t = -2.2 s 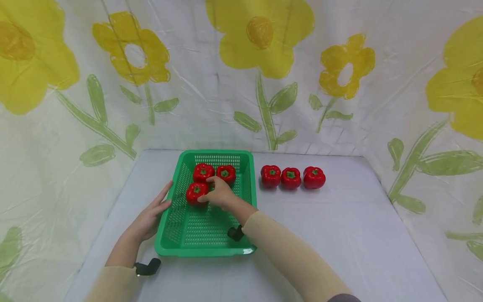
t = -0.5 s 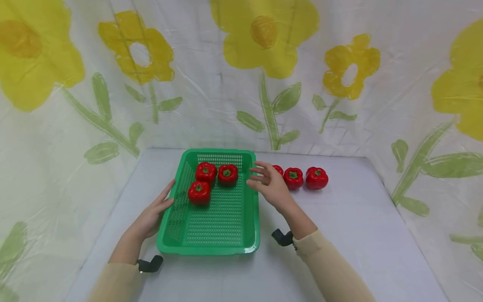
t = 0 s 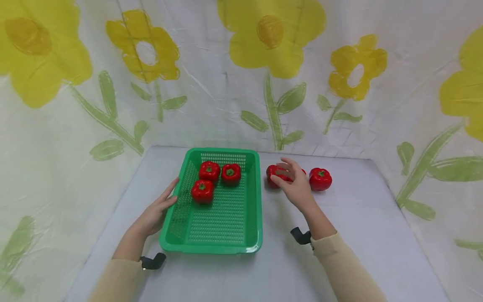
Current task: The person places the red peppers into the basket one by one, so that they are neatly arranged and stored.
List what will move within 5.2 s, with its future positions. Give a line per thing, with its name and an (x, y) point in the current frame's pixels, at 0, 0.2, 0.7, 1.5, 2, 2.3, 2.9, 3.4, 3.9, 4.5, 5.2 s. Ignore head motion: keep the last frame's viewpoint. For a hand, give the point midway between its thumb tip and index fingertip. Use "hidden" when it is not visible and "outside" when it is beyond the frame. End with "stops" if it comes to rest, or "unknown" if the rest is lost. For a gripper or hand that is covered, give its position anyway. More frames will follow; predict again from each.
red bell pepper: (320, 179) (320, 179) (320, 179) (320, 179) (319, 178) (321, 175) (319, 167) (307, 165) (289, 166) (261, 168) (239, 174)
right hand: (273, 167) (289, 163) (322, 160) (323, 171) (322, 172) (325, 169) (324, 161) (312, 159) (293, 161) (264, 162) (239, 169)

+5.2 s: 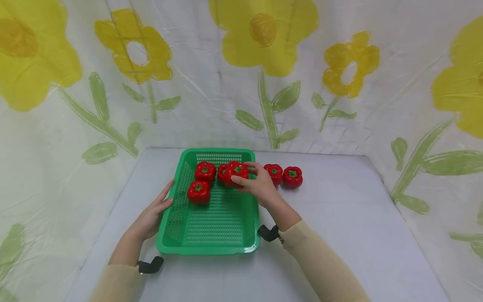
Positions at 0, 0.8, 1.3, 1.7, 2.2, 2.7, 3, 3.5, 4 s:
red bell pepper: (235, 174) (223, 184) (221, 190) stops
right hand: (236, 169) (221, 180) (219, 185) (219, 187) (223, 178) (239, 169) (257, 165) (286, 163) (294, 170)

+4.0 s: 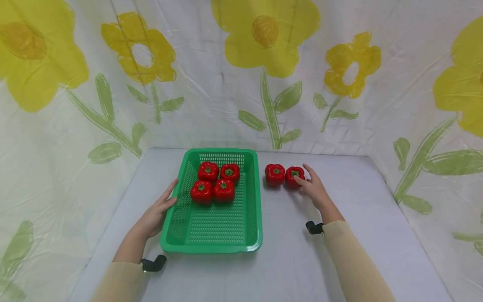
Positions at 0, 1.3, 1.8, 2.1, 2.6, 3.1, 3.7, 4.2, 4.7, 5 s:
red bell pepper: (294, 177) (299, 176) (296, 172) (293, 171) (276, 175) (256, 185) (230, 201) (217, 210) (203, 216) (202, 215)
right hand: (296, 170) (299, 173) (297, 168) (294, 167) (275, 172) (256, 183) (229, 197) (213, 206) (198, 213) (197, 212)

